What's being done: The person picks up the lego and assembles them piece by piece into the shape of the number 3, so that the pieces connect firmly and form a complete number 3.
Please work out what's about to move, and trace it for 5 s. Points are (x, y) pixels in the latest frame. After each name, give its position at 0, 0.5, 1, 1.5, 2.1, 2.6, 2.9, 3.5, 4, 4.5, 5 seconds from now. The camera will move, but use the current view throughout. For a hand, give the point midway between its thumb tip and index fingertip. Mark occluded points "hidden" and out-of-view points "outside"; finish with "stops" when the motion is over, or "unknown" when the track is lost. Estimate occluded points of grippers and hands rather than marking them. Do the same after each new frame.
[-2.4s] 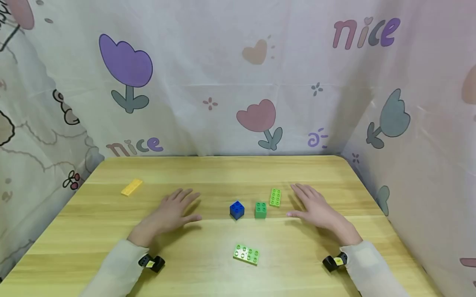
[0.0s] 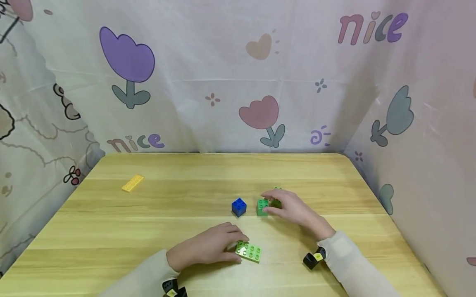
light green flat lego plate: (248, 252) (248, 250) (245, 240) (243, 236) stops
green square lego brick: (263, 207) (262, 207) (263, 207) (262, 207) (262, 209) (263, 208) (260, 212) (255, 223) (251, 232) (250, 235) (249, 230)
left hand: (241, 254) (240, 253) (236, 243) (233, 241) stops
right hand: (258, 205) (257, 206) (258, 207) (256, 208) (255, 208) (255, 209) (253, 213) (247, 223) (244, 236) (242, 238) (241, 233)

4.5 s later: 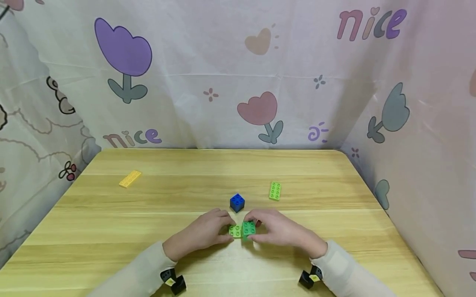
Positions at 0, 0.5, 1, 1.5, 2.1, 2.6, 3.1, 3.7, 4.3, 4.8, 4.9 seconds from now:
left hand: (229, 236) (229, 235) (229, 236) (229, 235) (229, 236) (229, 235) (226, 232) (226, 233) (225, 232) (207, 207) (201, 200)

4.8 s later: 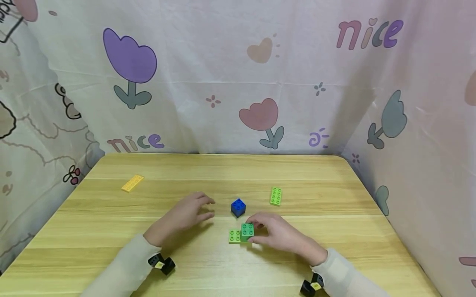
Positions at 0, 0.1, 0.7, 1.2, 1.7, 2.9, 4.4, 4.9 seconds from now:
yellow flat lego plate: (133, 183) (133, 183) (133, 183) (133, 183) (133, 183) (137, 182) (162, 176) (174, 180)
left hand: (208, 211) (202, 204) (169, 180) (157, 178) (143, 178) (126, 182) (151, 176) (164, 179)

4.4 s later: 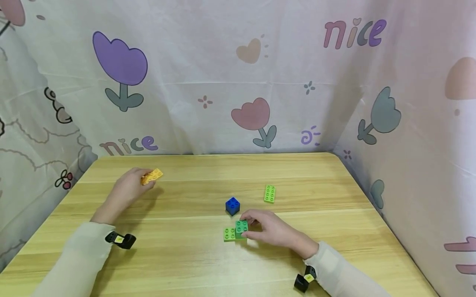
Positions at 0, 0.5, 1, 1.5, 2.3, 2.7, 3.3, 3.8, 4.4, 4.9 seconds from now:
yellow flat lego plate: (152, 177) (163, 180) (174, 184) (188, 189) (209, 197) (222, 204) (233, 216) (236, 220) (235, 224) (234, 223)
left hand: (145, 178) (158, 180) (170, 185) (184, 191) (208, 200) (221, 207) (231, 220) (235, 223) (235, 228) (237, 229)

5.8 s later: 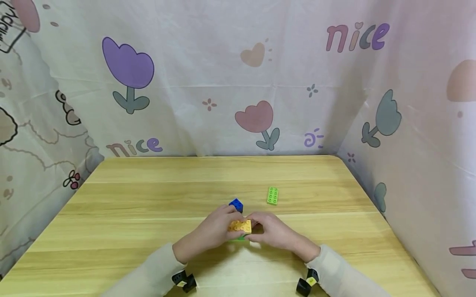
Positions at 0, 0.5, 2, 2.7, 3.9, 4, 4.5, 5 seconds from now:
blue square lego brick: (237, 205) (237, 205) (237, 205) (237, 205) (237, 206) (237, 206) (243, 205) (247, 204)
right hand: (238, 235) (237, 235) (237, 209) (232, 207) (230, 207) (231, 207) (236, 205) (241, 205)

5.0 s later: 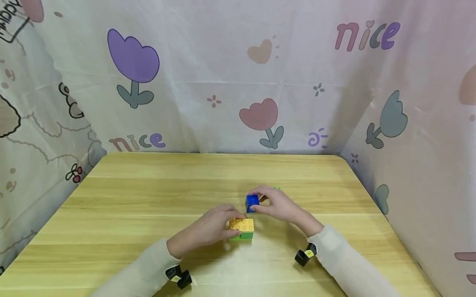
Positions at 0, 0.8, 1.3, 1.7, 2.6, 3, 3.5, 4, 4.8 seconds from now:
blue square lego brick: (252, 203) (257, 208) (254, 215) (252, 218) (248, 221) stops
right hand: (245, 203) (249, 208) (247, 215) (244, 219) (240, 224) (240, 224) (241, 224) stops

